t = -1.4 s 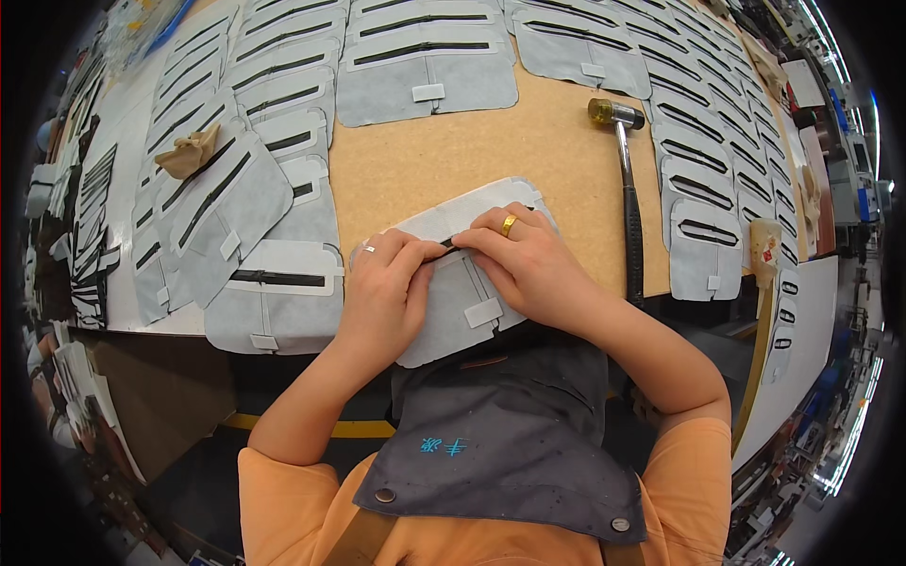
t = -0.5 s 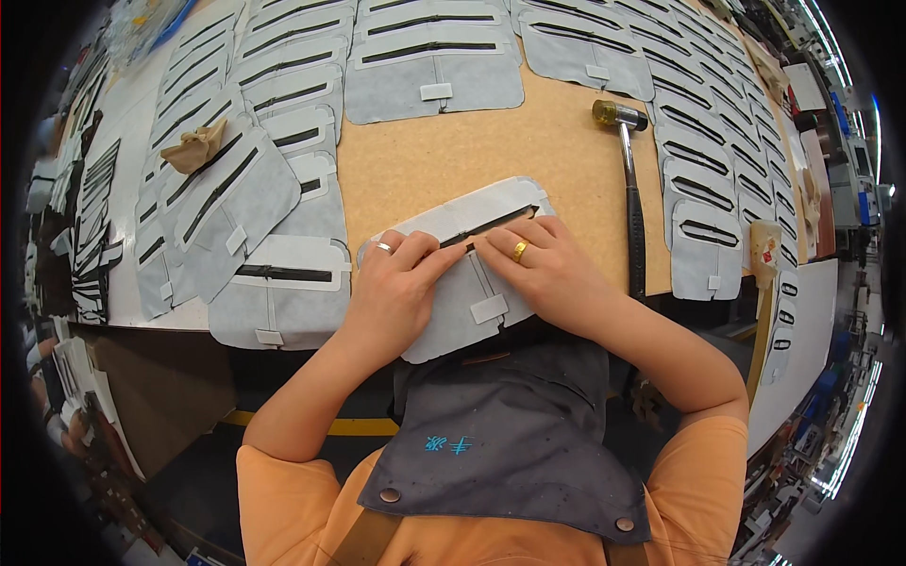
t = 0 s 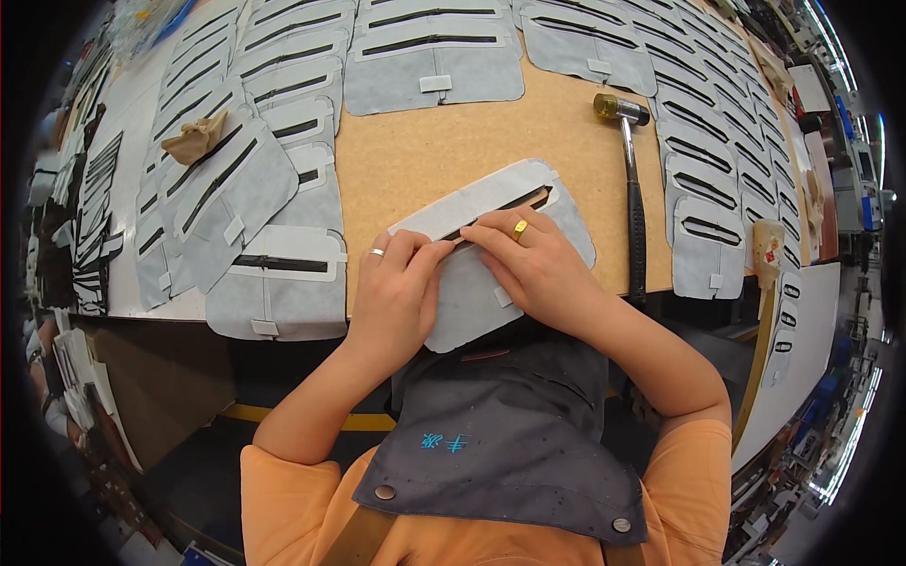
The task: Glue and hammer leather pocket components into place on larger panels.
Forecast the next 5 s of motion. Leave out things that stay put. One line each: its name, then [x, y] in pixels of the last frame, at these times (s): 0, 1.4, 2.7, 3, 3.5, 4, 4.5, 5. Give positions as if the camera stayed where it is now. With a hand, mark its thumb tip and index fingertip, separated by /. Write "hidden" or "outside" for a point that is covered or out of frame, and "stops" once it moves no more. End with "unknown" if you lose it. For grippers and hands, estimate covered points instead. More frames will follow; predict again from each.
grey leather panel with slot and black reverse: [478, 255] [478, 185] stops
left hand: [431, 273]/[446, 243] [509, 335]/[502, 337] [492, 209]/[510, 188] [483, 232]/[506, 209] [456, 237]/[465, 218] [456, 240]/[474, 225] [450, 249]/[483, 220] [442, 248]/[458, 219]
right hand: [490, 262]/[470, 232] [597, 244]/[594, 222] [548, 219]/[544, 195] [545, 222]/[525, 199] [507, 226]/[496, 210] [510, 232]/[495, 223] [521, 237]/[504, 210] [492, 238]/[481, 217]

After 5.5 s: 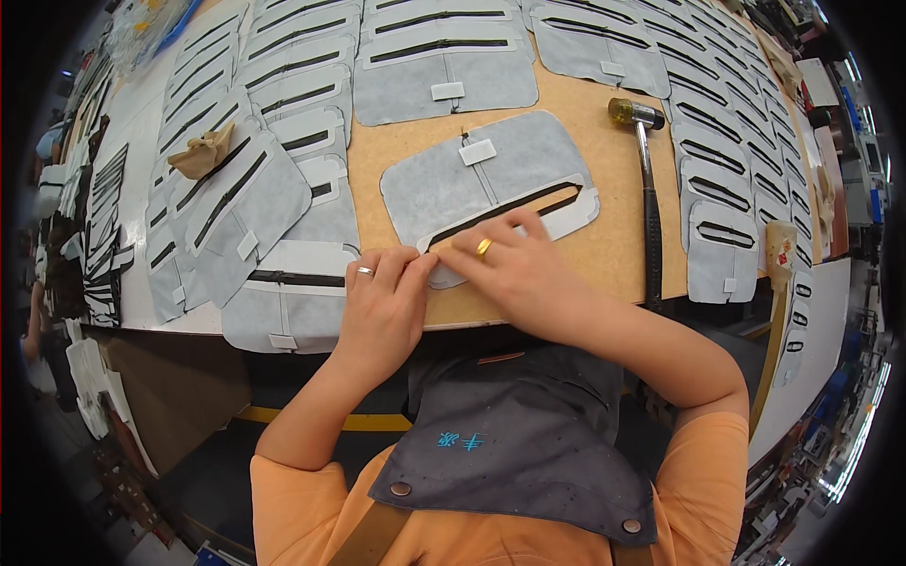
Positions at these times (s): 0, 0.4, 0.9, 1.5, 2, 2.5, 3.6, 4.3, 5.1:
grey leather panel with slot and black reverse: [490, 192] [495, 198] [498, 196] [497, 194] [494, 191] [500, 192] [495, 258] [523, 216] [504, 219]
mallet with yellow head and black handle: [650, 191] [650, 191] [650, 191] [597, 246] [643, 268] [574, 266] [667, 209] stops
translucent glue squeeze bottle: [781, 250] [781, 250] [781, 250] [781, 250] [781, 250] [781, 250] [781, 250] [781, 250] [802, 250]
left hand: [418, 284]/[430, 258] [440, 294]/[450, 279] [482, 297]/[490, 277] [501, 290]/[516, 262] [497, 271]/[502, 238] [498, 270]/[498, 239] [386, 213]/[402, 212] [366, 179]/[397, 186] [539, 283]/[551, 260]
right hand: [485, 270]/[470, 251] [582, 224]/[569, 206] [651, 215]/[659, 180] [614, 296]/[609, 244] [635, 312]/[660, 264] [592, 304]/[593, 249] [597, 224]/[586, 232] [631, 215]/[626, 208] [812, 246]/[788, 233]

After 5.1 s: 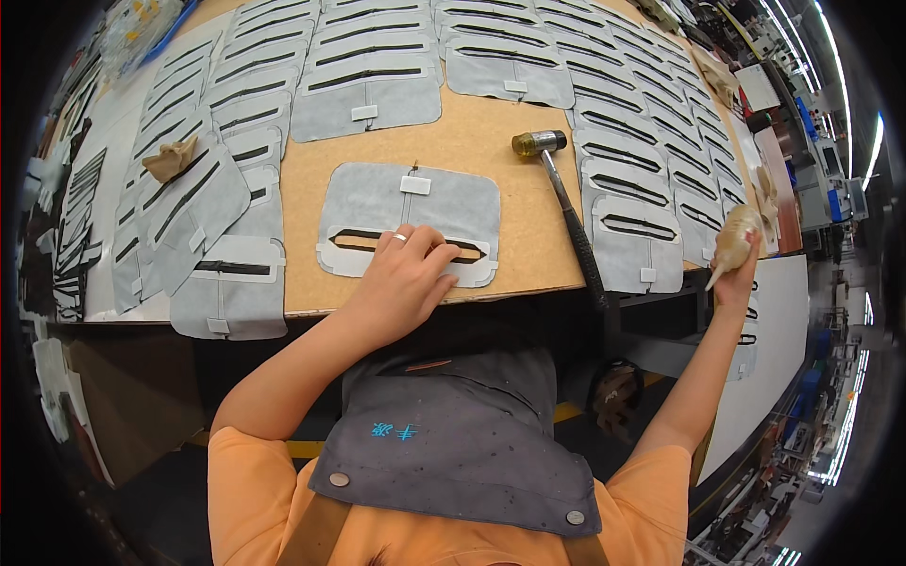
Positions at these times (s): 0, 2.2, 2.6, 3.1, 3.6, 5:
grey leather panel with slot and black reverse: [411, 222] hidden [408, 244] [408, 244] [413, 244] [379, 254]
translucent glue squeeze bottle: [736, 239] [616, 242] [602, 225] [589, 217] [699, 234] [552, 184]
right hand: [746, 233]/[720, 228] [637, 262]/[599, 225] [591, 244]/[600, 206] [562, 243]/[591, 201] [733, 261]/[687, 199] [522, 207]/[545, 172]

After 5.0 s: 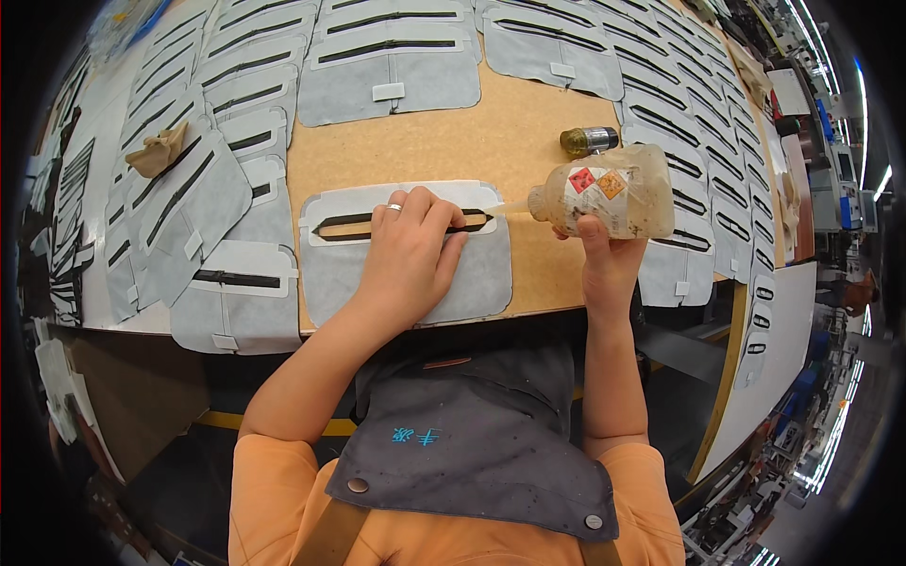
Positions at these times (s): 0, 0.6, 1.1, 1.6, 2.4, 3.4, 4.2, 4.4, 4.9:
grey leather panel with slot and black reverse: [405, 255] [406, 256] [406, 254] [405, 254] [471, 214] [554, 87] stops
grey leather panel with slot and black reverse: [389, 72] [389, 72] [389, 72] [389, 72] [389, 72] [389, 72] [447, 200] [465, 275] [446, 276]
translucent glue squeeze bottle: [606, 192] [673, 213] [609, 243] [605, 245] [702, 261] [724, 263] stops
left hand: [454, 239]/[452, 227] [456, 239]/[455, 227] [456, 236]/[455, 227] [454, 236]/[452, 227] [487, 208]/[483, 202] [447, 163]/[450, 138] [467, 221]/[458, 212] [509, 324]/[498, 314] [494, 281]/[503, 247]
right hand: [574, 218]/[596, 175] [703, 230]/[652, 189] [572, 270]/[609, 216] [554, 275]/[604, 216] [690, 261]/[716, 239] [601, 93]/[612, 80] [597, 224]/[595, 204] [548, 208]/[540, 189] [523, 233]/[517, 188]

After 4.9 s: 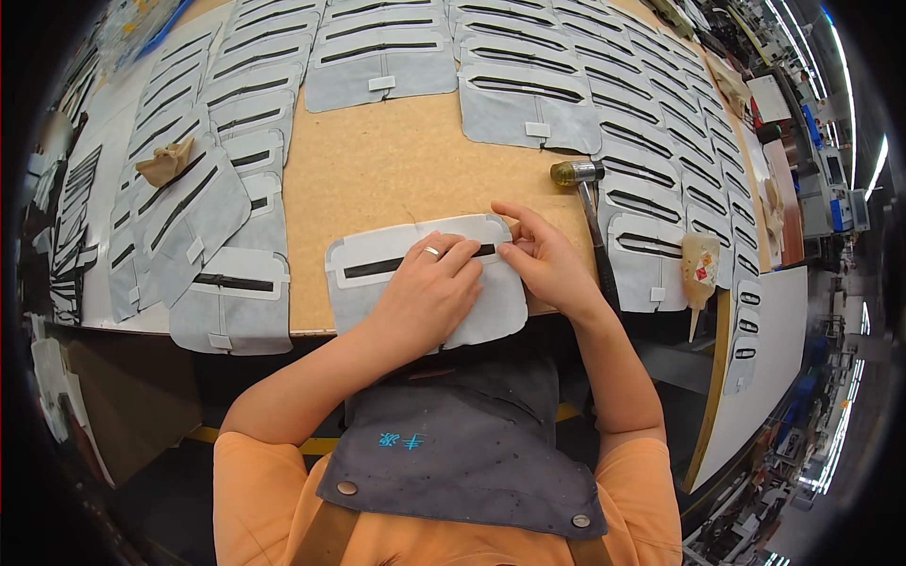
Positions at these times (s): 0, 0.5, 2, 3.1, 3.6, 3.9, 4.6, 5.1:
grey leather panel with slot and black reverse: [426, 286] [427, 288] [430, 291] [438, 283] [436, 284] [437, 285] [441, 281] [442, 271]
left hand: [472, 290]/[479, 258] [475, 296]/[485, 257] [355, 256]/[353, 249] [431, 308]/[456, 276] [372, 319]/[365, 288] [376, 325]/[374, 293] [403, 330]/[414, 294] [450, 296]/[461, 260]
right hand: [499, 246]/[493, 204] [521, 260]/[518, 223] [399, 310]/[372, 278] [451, 229]/[443, 206] [372, 271]/[378, 261] [376, 267]/[382, 262] [421, 213]/[427, 199] [427, 190]/[424, 176]

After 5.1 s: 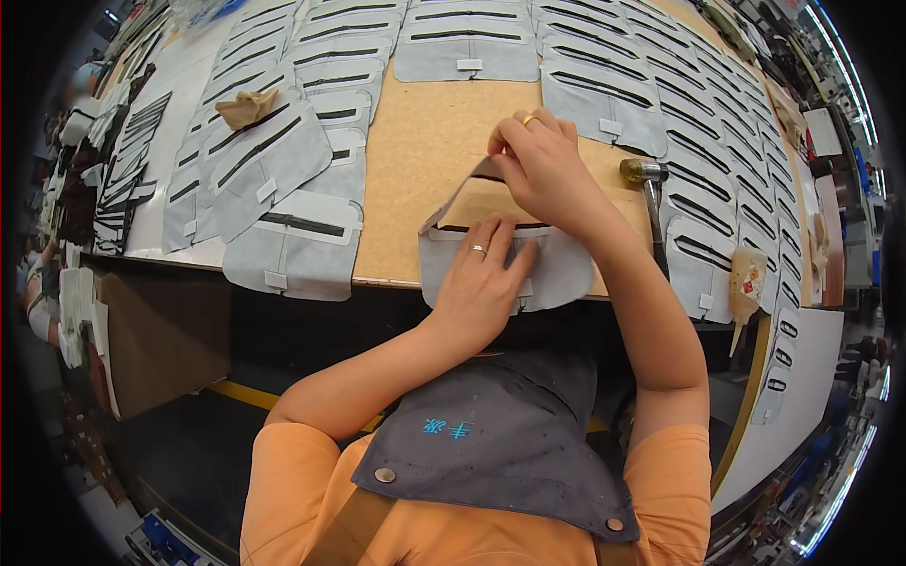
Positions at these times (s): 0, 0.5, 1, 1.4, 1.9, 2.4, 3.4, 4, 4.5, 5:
grey leather panel with slot and black reverse: [505, 246] [490, 252] [491, 250] [484, 244] [486, 245] [482, 248] [484, 246] [486, 250] stops
left hand: [510, 273]/[525, 238] [512, 226]/[520, 207] [505, 232]/[534, 208] [488, 231]/[506, 214] [473, 240]/[487, 220] [459, 246]/[477, 232] [458, 251]/[481, 229] [412, 282]/[425, 253] [420, 275]/[428, 251] [457, 252]/[473, 223]
right hand: [501, 167]/[500, 155] [566, 219]/[558, 198] [569, 217]/[553, 197] [546, 227]/[533, 199] [512, 237]/[506, 213] [510, 240]/[495, 229] [543, 237]/[527, 212] [499, 264]/[473, 233] [533, 236]/[515, 211] [528, 262]/[509, 241]

